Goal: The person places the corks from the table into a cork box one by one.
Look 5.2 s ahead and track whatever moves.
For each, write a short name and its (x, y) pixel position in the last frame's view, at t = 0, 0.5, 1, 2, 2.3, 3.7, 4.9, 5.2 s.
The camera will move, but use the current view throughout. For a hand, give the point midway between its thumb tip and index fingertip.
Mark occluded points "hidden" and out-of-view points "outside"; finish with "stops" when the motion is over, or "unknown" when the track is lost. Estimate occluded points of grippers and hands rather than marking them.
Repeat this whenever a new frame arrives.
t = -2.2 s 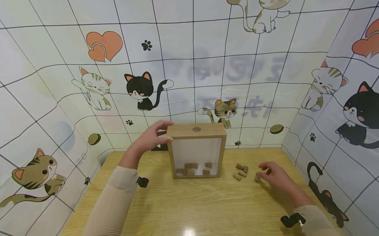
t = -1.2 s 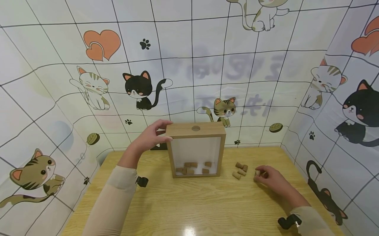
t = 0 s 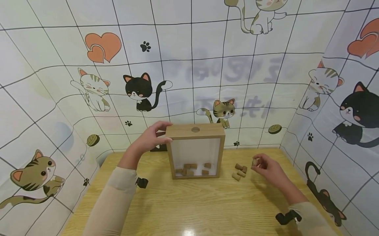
brown cork: (255, 163) (250, 153) (246, 141) (230, 120) (219, 118) (196, 125) hidden hidden
right hand: (255, 163) (250, 154) (246, 141) (230, 121) (219, 119) (196, 127) (207, 126) (224, 129)

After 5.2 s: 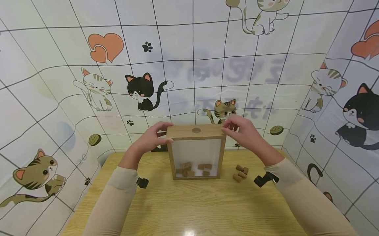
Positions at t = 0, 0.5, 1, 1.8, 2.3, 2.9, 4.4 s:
pale cork: (237, 178) (237, 178) (237, 178) (237, 178) (237, 178) (237, 181) (239, 156)
right hand: (225, 129) (240, 143) (241, 164) (241, 179) (240, 180) (240, 182) (242, 158)

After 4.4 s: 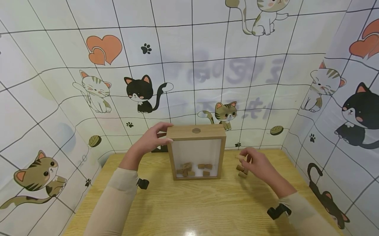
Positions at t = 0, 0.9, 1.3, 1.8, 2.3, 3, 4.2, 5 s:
pale cork: (240, 158) (241, 138) (237, 132) (225, 127) (214, 126) (201, 128) (197, 130) (196, 172)
right hand: (243, 159) (243, 139) (238, 132) (228, 127) (215, 127) (205, 128) (198, 130) (223, 131)

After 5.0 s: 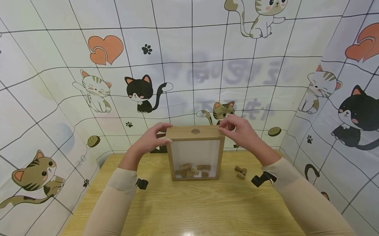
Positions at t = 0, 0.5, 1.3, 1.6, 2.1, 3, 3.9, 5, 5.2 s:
tan cork: (241, 176) (241, 176) (241, 176) (241, 176) (241, 176) (239, 174) (240, 168) (240, 149) (239, 145)
right hand: (222, 129) (239, 143) (247, 160) (245, 166) (241, 173) (240, 175) (239, 167) (240, 150) (240, 146)

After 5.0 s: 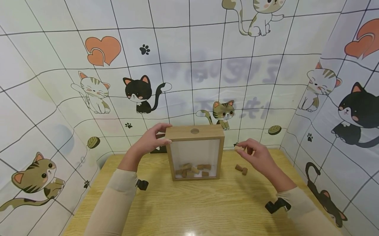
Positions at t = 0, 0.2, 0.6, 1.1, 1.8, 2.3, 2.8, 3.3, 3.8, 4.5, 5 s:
tan cork: (239, 149) (238, 145) (235, 136) (226, 127) (208, 124) (199, 126) (195, 128) (194, 130) (208, 160) hidden hidden
right hand: (240, 149) (240, 146) (237, 137) (228, 128) (211, 125) (203, 124) (199, 127) (198, 128) (198, 128) (220, 129) (242, 141)

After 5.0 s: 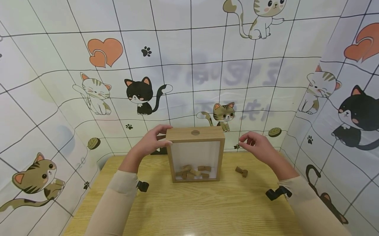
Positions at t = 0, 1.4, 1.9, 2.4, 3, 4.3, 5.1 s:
dark brown cork: (245, 173) (245, 173) (245, 173) (245, 172) (245, 170) (247, 159) (247, 145)
right hand: (242, 143) (247, 169) (246, 170) (245, 172) (246, 171) (248, 161) (247, 147)

